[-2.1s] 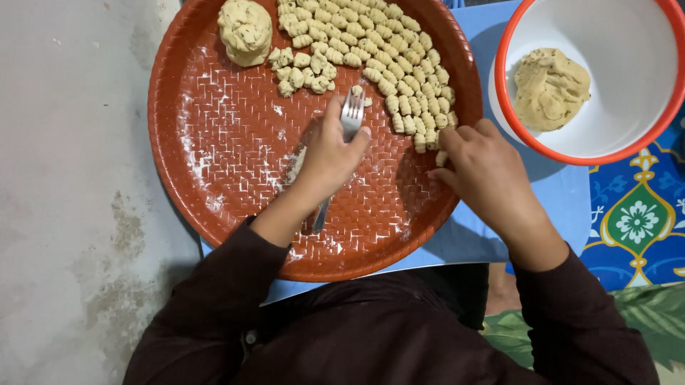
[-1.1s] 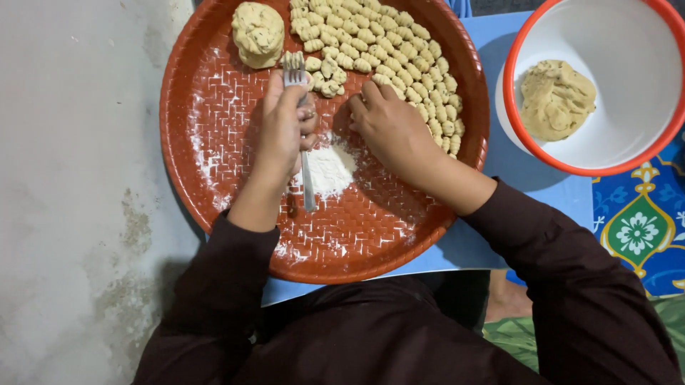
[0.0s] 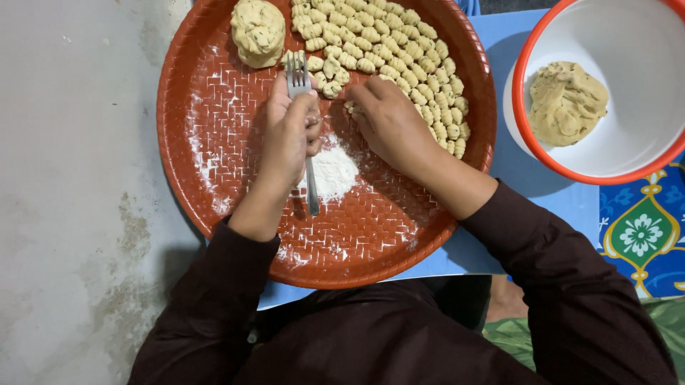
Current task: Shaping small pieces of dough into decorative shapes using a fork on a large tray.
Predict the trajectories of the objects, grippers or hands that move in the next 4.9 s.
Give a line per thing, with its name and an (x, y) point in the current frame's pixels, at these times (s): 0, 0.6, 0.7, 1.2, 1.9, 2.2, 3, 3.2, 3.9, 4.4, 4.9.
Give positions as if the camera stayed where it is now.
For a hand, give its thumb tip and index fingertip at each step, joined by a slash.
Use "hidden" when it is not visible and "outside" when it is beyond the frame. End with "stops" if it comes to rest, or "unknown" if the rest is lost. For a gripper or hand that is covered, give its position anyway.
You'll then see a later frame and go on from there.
metal fork: (305, 136) (319, 143) (325, 144) (320, 144) (326, 140) (327, 142) (330, 144) (330, 144) (329, 146) (328, 145) (323, 144)
small dough piece: (350, 107) (362, 96) (364, 94) (359, 95) hidden hidden hidden (351, 117) stops
left hand: (313, 95)/(317, 72) (341, 105)/(340, 86) (349, 114)/(343, 83) (339, 98)/(338, 83) (326, 109)/(329, 77) (328, 112)/(327, 90) (332, 116)/(330, 91) (331, 115)/(325, 90) (330, 113)/(329, 90) (330, 112)/(328, 94) (323, 110)/(322, 108)
right hand: (361, 115)/(351, 98) (369, 99)/(365, 96) (366, 97)/(367, 92) (360, 100)/(361, 94) (351, 118)/(343, 111) (359, 116)/(343, 117) (358, 119)/(343, 119) (356, 118)/(337, 108) (353, 119)/(337, 110) (353, 121)/(347, 101) (349, 122)/(340, 109)

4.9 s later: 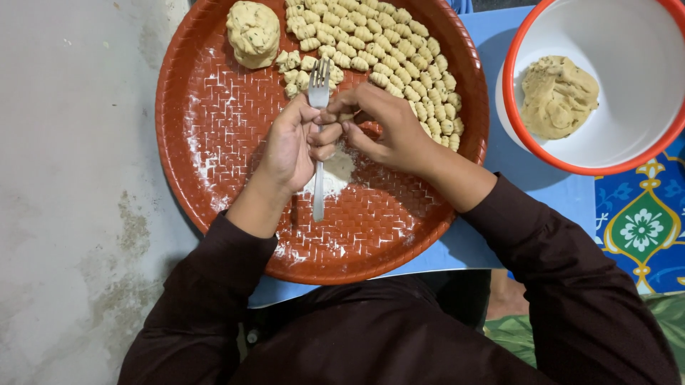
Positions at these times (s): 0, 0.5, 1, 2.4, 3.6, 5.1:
metal fork: (319, 141) (322, 142) (332, 155) (365, 140) (370, 147) hidden
small dough piece: (345, 117) (361, 115) (379, 114) (382, 123) (393, 132) (391, 124)
left hand: (318, 107)/(317, 105) (321, 111)/(318, 99) (343, 116)/(360, 94) (370, 134)/(388, 140) (382, 130)/(394, 153) (384, 131)/(378, 160)
right hand: (344, 119)/(335, 106) (350, 121)/(343, 117) (372, 119)/(367, 95) (390, 122)/(397, 86) (393, 114)/(393, 124) (399, 105)/(398, 95)

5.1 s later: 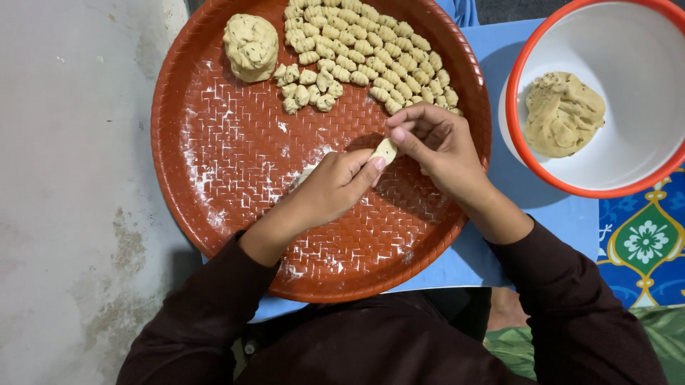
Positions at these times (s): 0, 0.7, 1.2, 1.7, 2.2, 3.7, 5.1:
small dough piece: (385, 152) (393, 152) (382, 142) hidden hidden (372, 146) (380, 153)
left hand: (378, 160)/(371, 189) (379, 165)/(367, 194) (372, 150)/(372, 179) (358, 142)/(376, 172) (344, 142)/(372, 158) (367, 151)/(380, 169) (371, 161)/(364, 190)
right hand: (393, 132)/(392, 121) (409, 116)/(409, 110) (402, 125)/(388, 123) (375, 148)/(372, 142) (373, 149)/(364, 147) (397, 135)/(377, 146) (382, 136)/(383, 149)

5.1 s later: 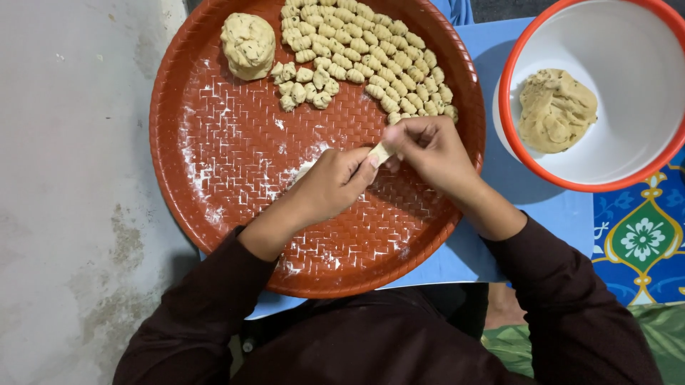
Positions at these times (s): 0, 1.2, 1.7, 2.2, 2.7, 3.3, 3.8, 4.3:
small dough piece: (381, 153) (380, 155) (381, 155) (384, 154) (372, 142) (377, 140) (376, 142) (376, 161)
left hand: (372, 161)/(365, 189) (372, 155)/(374, 185) (372, 152)/(373, 187) (369, 157)/(372, 188) (361, 154)/(375, 166) (372, 149)/(374, 176) (363, 143)/(366, 182) (370, 146)/(362, 194)
right hand: (383, 136)/(384, 149) (385, 135)/(388, 147) (388, 131)/(385, 142) (387, 136)/(396, 128) (386, 128)/(389, 125) (396, 122)/(395, 116) (372, 155)/(383, 155) (379, 145)/(382, 153)

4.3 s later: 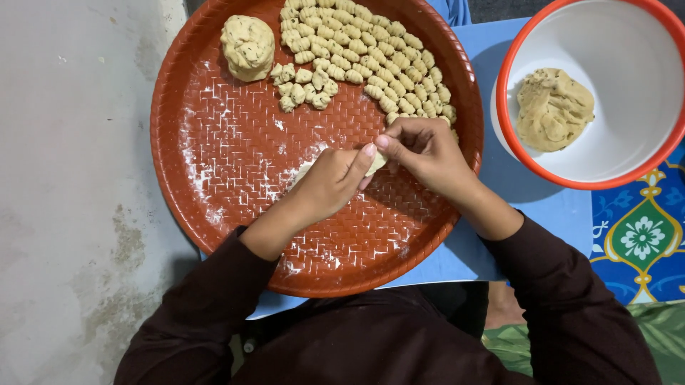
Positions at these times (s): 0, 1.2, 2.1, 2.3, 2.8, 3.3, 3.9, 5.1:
metal fork: hidden (349, 182) (348, 171) (348, 171) (348, 171) (350, 173) (353, 173) (350, 165)
small dough piece: (376, 160) (387, 145) (387, 120) (387, 115) (388, 121) (391, 120) (393, 120) (389, 129)
left hand: (370, 145)/(362, 194) (371, 157)/(388, 163) (361, 157)/(379, 160) (359, 154)/(380, 155) (360, 153)/(377, 163) (362, 157)/(376, 172) (364, 160)/(378, 173) (362, 157)/(380, 166)
right hand: (379, 144)/(382, 153) (394, 116)/(392, 127) (382, 132)/(379, 135) (391, 120)/(382, 122) (392, 118)/(387, 113) (387, 126)/(395, 111) (390, 121)/(394, 110) (376, 137)/(387, 116)

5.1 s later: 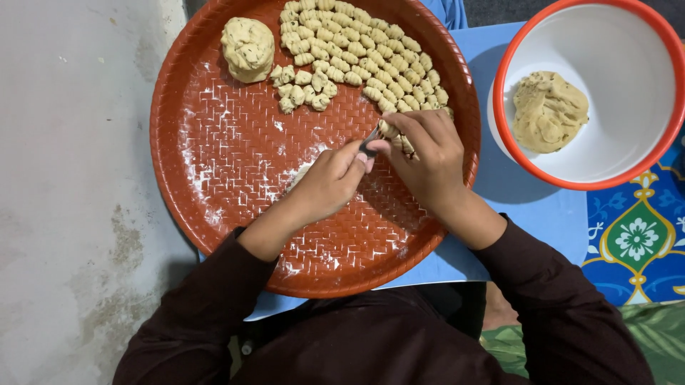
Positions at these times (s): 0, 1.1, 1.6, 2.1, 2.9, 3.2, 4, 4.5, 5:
metal fork: (349, 165) (338, 147) (289, 128) (246, 112) (220, 100) (222, 99) (279, 120) (314, 158) (308, 163)
small dough piece: (387, 128) (409, 163) (394, 165) (394, 165) (394, 165) (394, 165) (394, 165) (394, 165) hidden
bunch of rough dough bits: (304, 88) (304, 88) (304, 88) (285, 89) (280, 91) (283, 89) (355, 233) (362, 234) (363, 234)
left hand: (361, 157)/(379, 166) (345, 134)/(355, 146) (296, 105)/(309, 119) (252, 110)/(251, 92) (226, 101)/(229, 78) (229, 99)/(236, 81) (296, 112)/(302, 106) (326, 143)/(340, 158) (330, 141)/(338, 149)
right hand: (375, 136)/(386, 115) (404, 169)/(404, 156) (387, 163)/(389, 161) (307, 111)/(303, 75) (259, 98)/(258, 59) (270, 103)/(260, 67) (346, 260)/(341, 215) (368, 244)/(345, 211) (361, 161)/(352, 143)

